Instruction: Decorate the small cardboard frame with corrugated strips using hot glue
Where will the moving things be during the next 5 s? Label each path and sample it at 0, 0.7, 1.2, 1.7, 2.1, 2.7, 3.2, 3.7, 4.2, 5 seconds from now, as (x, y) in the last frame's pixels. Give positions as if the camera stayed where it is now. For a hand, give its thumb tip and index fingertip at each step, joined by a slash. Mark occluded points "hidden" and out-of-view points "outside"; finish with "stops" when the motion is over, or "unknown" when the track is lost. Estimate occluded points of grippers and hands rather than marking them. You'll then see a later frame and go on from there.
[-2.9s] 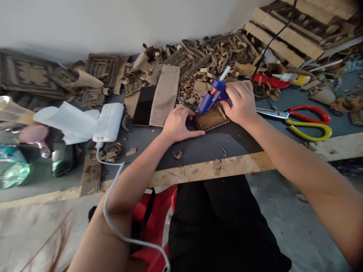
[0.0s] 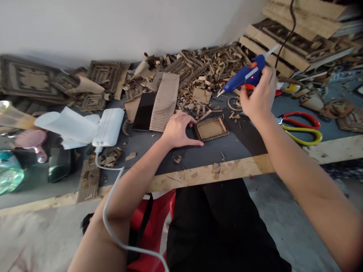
blue hot glue gun: (245, 76) (243, 91) stops
small rectangular cardboard frame: (211, 129) (211, 129) (211, 129) (211, 129) (211, 129) (210, 133) (210, 133) (206, 132) (210, 125) (206, 117)
short corrugated cardboard strip: hidden (202, 115) (198, 116) (201, 117) (203, 124) (201, 122) (201, 123) (200, 124) hidden hidden
left hand: (204, 146)/(195, 125) (190, 118)/(195, 116) (193, 116)/(192, 118) (194, 117)/(194, 107) (207, 144)/(200, 109) (206, 146)/(205, 118) (204, 146)/(203, 123) (208, 150)/(197, 124) (209, 149)/(199, 115) (209, 134)/(193, 107)
right hand: (240, 86)/(254, 65) (214, 110)/(211, 112) (210, 115)/(201, 110) (208, 118)/(206, 117) (206, 123)/(204, 125) (203, 125)/(203, 128) (203, 125)/(203, 129) (202, 126)/(204, 129) (212, 114)/(207, 108) (212, 104)/(205, 104)

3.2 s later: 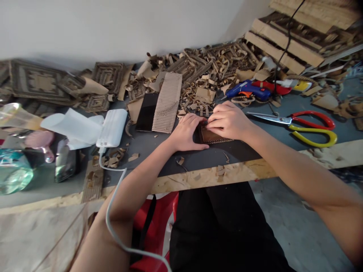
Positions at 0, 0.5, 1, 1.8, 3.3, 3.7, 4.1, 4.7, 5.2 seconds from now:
small rectangular cardboard frame: (214, 134) (210, 133) (214, 127) (209, 117) (212, 122) (210, 123) (208, 123) stops
left hand: (208, 147)/(206, 123) (212, 152)/(201, 125) (213, 150)/(202, 115) (212, 135)/(196, 107) (203, 126)/(203, 123) (201, 125)/(200, 124) (195, 121)/(195, 121) stops
right hand: (207, 125)/(207, 129) (206, 126)/(207, 129) (216, 114)/(211, 108) (216, 103)/(208, 104) (213, 111)/(213, 105) (212, 110)/(212, 109) (215, 108)/(213, 113) (214, 109)/(216, 112) (217, 106)/(220, 117)

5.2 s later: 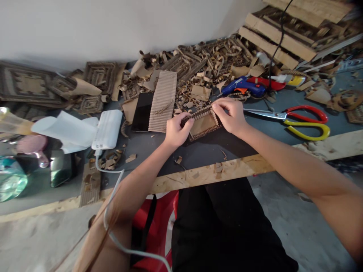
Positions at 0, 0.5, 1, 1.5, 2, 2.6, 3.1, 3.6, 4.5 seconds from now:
small rectangular cardboard frame: (204, 123) (203, 125) (204, 124) (203, 140) (197, 133) (196, 132) (206, 124) (199, 113) (198, 115)
left hand: (191, 119)/(193, 120) (195, 121)/(195, 116) (196, 119)/(196, 114) (200, 121)/(201, 119) (199, 119)/(198, 121) (192, 119)/(186, 122) (201, 118)/(194, 124) (198, 117)/(191, 113) (195, 116)/(189, 114)
right hand: (212, 104)/(216, 115) (207, 114)/(213, 119) (210, 112)/(218, 119) (205, 127)/(218, 130) (203, 124)/(219, 126) (202, 117)/(210, 126) (210, 103)/(218, 116) (205, 112)/(200, 100) (204, 115)/(202, 105)

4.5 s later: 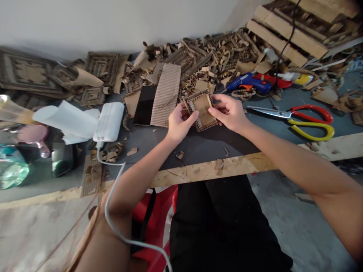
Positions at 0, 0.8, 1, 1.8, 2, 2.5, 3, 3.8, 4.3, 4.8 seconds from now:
small rectangular cardboard frame: (202, 110) (198, 116) (205, 126) stops
left hand: (199, 112)/(192, 109) (192, 111)/(187, 99) (181, 103)/(179, 95) (196, 118)/(198, 115) (195, 123)/(203, 120) (202, 122)/(210, 110) (201, 122)/(210, 115) (198, 114)/(200, 106) (204, 118)/(205, 113) (204, 117)/(204, 114)
right hand: (208, 110)/(206, 100) (214, 104)/(218, 112) (212, 105)/(215, 112) (212, 106)/(211, 104) (208, 109)/(207, 105) (211, 103)/(206, 105) (214, 109)/(208, 111) (217, 99)/(210, 92) (210, 110)/(207, 114) (205, 116)/(206, 106)

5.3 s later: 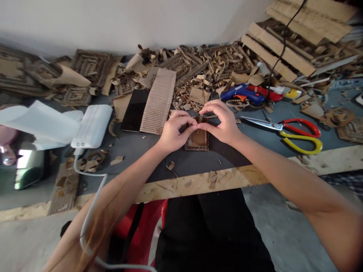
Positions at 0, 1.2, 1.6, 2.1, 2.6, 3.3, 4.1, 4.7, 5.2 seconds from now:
thin corrugated strip with peeling backing: (199, 121) (195, 121) (200, 117) (199, 115) (194, 117) (199, 118) (201, 121) (199, 122) (191, 117)
left hand: (197, 126)/(196, 126) (185, 118)/(186, 128) (190, 119)/(193, 119) (187, 117)/(190, 112) (187, 121)/(192, 114) (197, 131)/(201, 114) (194, 125)/(200, 118) (195, 129)/(198, 120) (191, 119)/(194, 119)
right hand: (197, 128)/(200, 116) (199, 125)/(199, 119) (213, 109)/(209, 116) (209, 113)/(205, 113) (203, 125)/(198, 127) (201, 131)/(197, 113) (207, 125)/(201, 119) (207, 129)/(197, 114) (202, 121)/(198, 107)

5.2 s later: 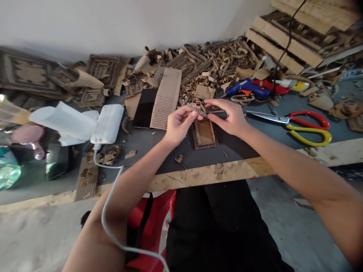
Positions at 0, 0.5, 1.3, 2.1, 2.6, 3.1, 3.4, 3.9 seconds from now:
scissors with red and yellow handles: (290, 123) (290, 123) (290, 123) (290, 123) (291, 122) (263, 128) (238, 132) (231, 135)
thin corrugated strip with peeling backing: (198, 112) (196, 108) (198, 121) (200, 117) (198, 118) (197, 118) (194, 126) (196, 129)
left hand: (198, 113)/(200, 114) (194, 109)/(192, 110) (197, 112)/(202, 110) (203, 116)/(205, 118) (201, 113)/(202, 117) (198, 113)/(199, 117) (200, 115)/(202, 120) (203, 119)/(202, 127)
right hand: (208, 116)/(204, 102) (208, 115)/(204, 111) (210, 113)/(202, 111) (265, 107)/(263, 111) (304, 134)/(300, 122) unknown

